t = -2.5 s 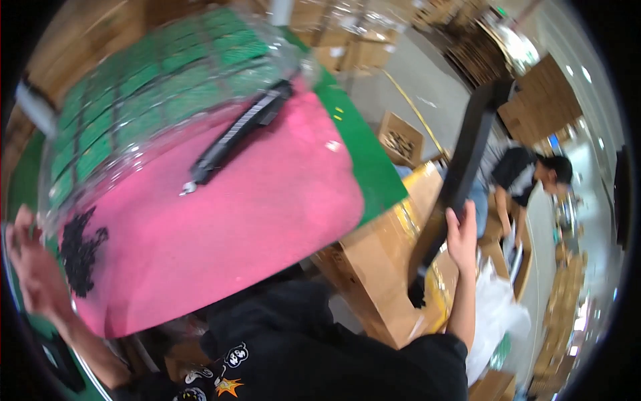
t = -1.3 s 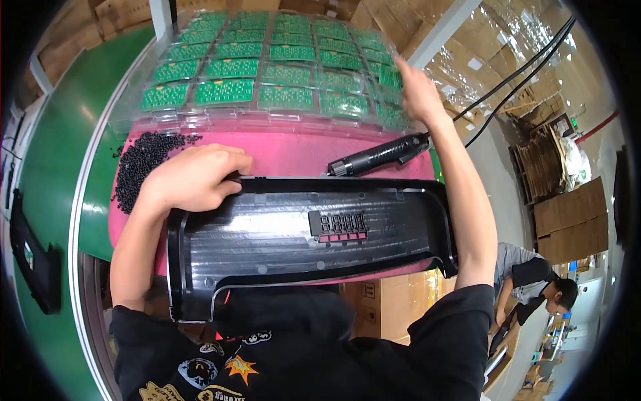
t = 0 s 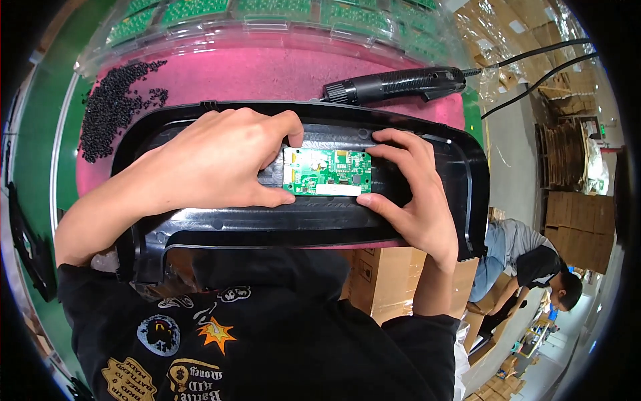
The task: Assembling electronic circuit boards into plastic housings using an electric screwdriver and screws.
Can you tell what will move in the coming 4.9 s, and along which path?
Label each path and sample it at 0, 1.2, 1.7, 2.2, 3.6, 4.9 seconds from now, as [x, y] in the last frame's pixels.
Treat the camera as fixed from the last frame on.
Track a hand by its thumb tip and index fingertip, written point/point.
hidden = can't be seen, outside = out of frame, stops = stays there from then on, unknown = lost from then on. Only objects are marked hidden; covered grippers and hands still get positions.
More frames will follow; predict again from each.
black electric screwdriver: [394, 86] [415, 91] [434, 46] [505, 220] [503, 199] [472, 155]
small bunch of black screws: hidden [179, 91] [216, 114] [317, 182] [366, 170] hidden
left hand: [274, 195]/[285, 141] [172, 99]/[172, 81] [174, 76]/[178, 64] [304, 167]/[323, 145] [299, 147]/[297, 130] [273, 194]/[265, 169]
right hand: [364, 198]/[375, 153] [455, 76]/[460, 61] [474, 13]/outside unknown

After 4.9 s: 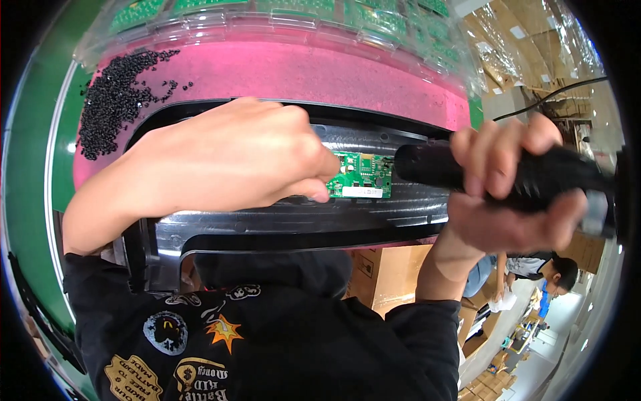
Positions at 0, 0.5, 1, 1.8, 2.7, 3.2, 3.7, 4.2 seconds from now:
black electric screwdriver: [501, 175] [507, 239] [486, 185] [457, 96] [507, 232] [504, 236] [486, 221] [472, 213]
small bunch of black screws: hidden [381, 202] hidden hidden [370, 193] [368, 178] [334, 200] hidden
left hand: [301, 197]/[291, 170] [338, 206]/[343, 171] [343, 128]/[326, 119] [314, 114]/[319, 101] [343, 190]/[338, 155] [342, 189]/[348, 158] [352, 158]/[332, 134] [352, 120]/[336, 107]
right hand: [589, 212]/[538, 134] [580, 332]/[595, 268] [582, 288]/[548, 161] [545, 93]/[389, 54] [584, 337]/[596, 257] unknown

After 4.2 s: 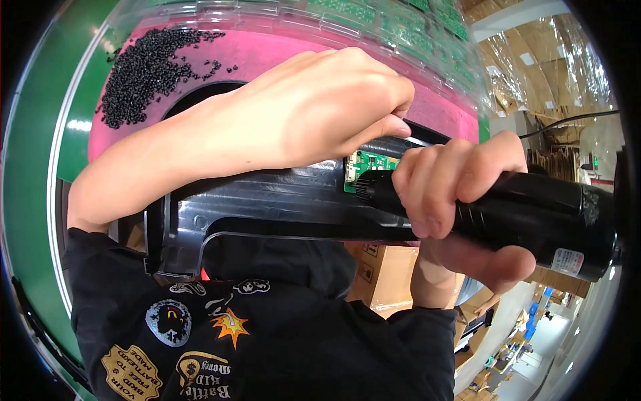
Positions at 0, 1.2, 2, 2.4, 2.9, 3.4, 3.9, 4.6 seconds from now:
black plastic housing: [320, 192] [320, 192] [320, 192] [320, 192] [328, 180] [343, 188] hidden [16, 144]
green circuit board: [371, 168] [371, 168] [371, 168] [371, 168] [371, 168] [389, 188] hidden hidden
black electric screwdriver: [486, 209] [505, 243] [512, 206] [507, 195] [500, 171] [439, 97] stops
small bunch of black screws: hidden [418, 170] hidden hidden hidden [379, 83] stops
left hand: [391, 121]/[377, 108] [379, 176]/[384, 160] [399, 105]/[395, 78] [371, 87]/[408, 71] [247, 110]/[250, 90] [203, 111]/[202, 95] unknown
right hand: [532, 313]/[477, 182] [570, 331]/[582, 263] [571, 239]/[533, 172] [563, 232]/[506, 157] [550, 210]/[498, 160] [533, 176]/[526, 153] [431, 189]/[434, 188] [431, 201]/[457, 205]

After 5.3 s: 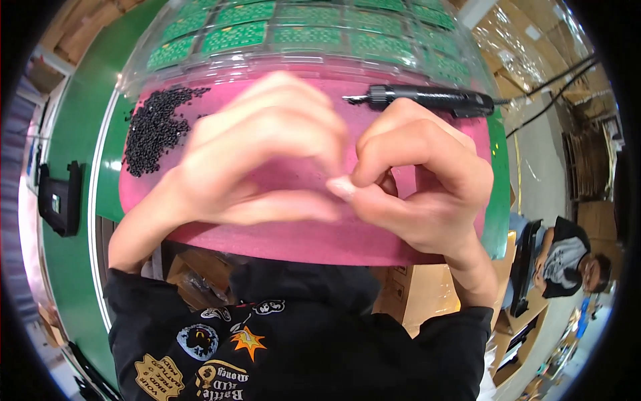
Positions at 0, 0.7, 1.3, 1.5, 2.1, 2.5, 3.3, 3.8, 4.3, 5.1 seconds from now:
left hand: [324, 218]/[321, 158] [336, 227]/[327, 204] [319, 233]/[322, 220] [318, 230]/[325, 218] [324, 232]/[329, 208] [320, 207]/[329, 192] [339, 221]/[334, 178] [339, 231]/[333, 185] [339, 230]/[332, 185] [340, 223]/[335, 179]
right hand: [338, 189]/[359, 183] [328, 204]/[344, 195] [333, 213]/[348, 207] [332, 213]/[349, 207] [330, 208]/[355, 201] [332, 195]/[353, 193] [332, 199]/[350, 200] [326, 204]/[338, 199] [325, 205]/[357, 205] [338, 198]/[337, 197]

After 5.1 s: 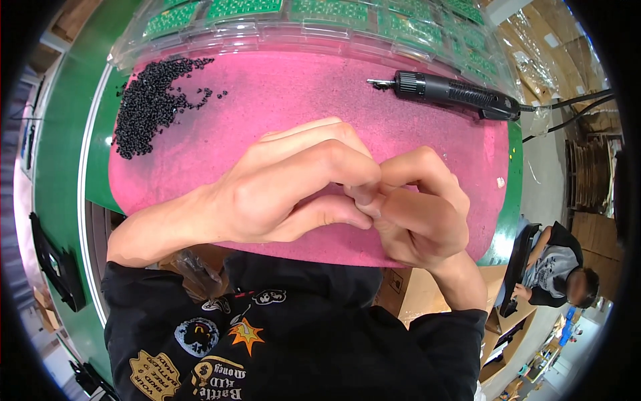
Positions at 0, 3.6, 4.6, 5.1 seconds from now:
black plastic housing: [517, 271] [517, 271] [466, 296] [520, 297]
right hand: [360, 198]/[363, 201] [329, 185]/[331, 179] [459, 272]/[468, 282] [490, 309]/[494, 315]

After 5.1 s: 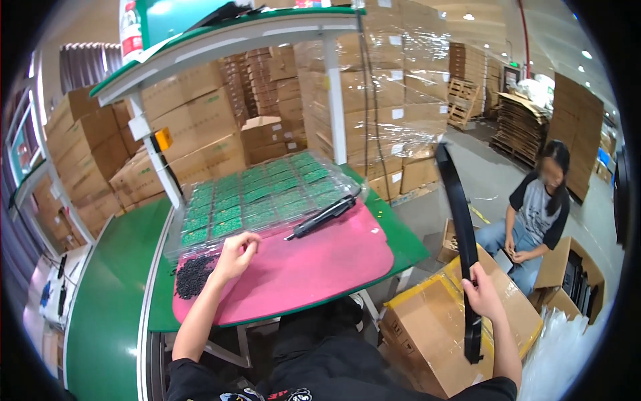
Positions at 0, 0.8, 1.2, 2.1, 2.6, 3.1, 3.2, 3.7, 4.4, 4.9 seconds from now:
black plastic housing: [466, 251] [294, 276] [288, 274] [303, 275] stops
green circuit board: [226, 228] [226, 228] [226, 230] [261, 207] [298, 236] [312, 273] stops
black electric screwdriver: [324, 217] [324, 217] [324, 217] [324, 217] [324, 217] [324, 217] [324, 217] [324, 217] [324, 217] [306, 205]
left hand: [255, 245]/[259, 243] [268, 273]/[264, 265] [264, 271]/[262, 263] [256, 251]/[249, 216] [275, 255]/[279, 237] [291, 285]/[292, 269] [290, 285]/[291, 269] [290, 286]/[292, 268] [201, 280]/[206, 261] [202, 281]/[204, 270]
right hand: [466, 281]/[473, 280] [278, 218]/[283, 214] [238, 231]/[227, 218] [264, 224]/[264, 183] [314, 242]/[314, 211] [337, 277]/[329, 255] [335, 276]/[328, 254] [335, 276]/[327, 254] [353, 216]/[351, 198] [317, 189]/[328, 173]

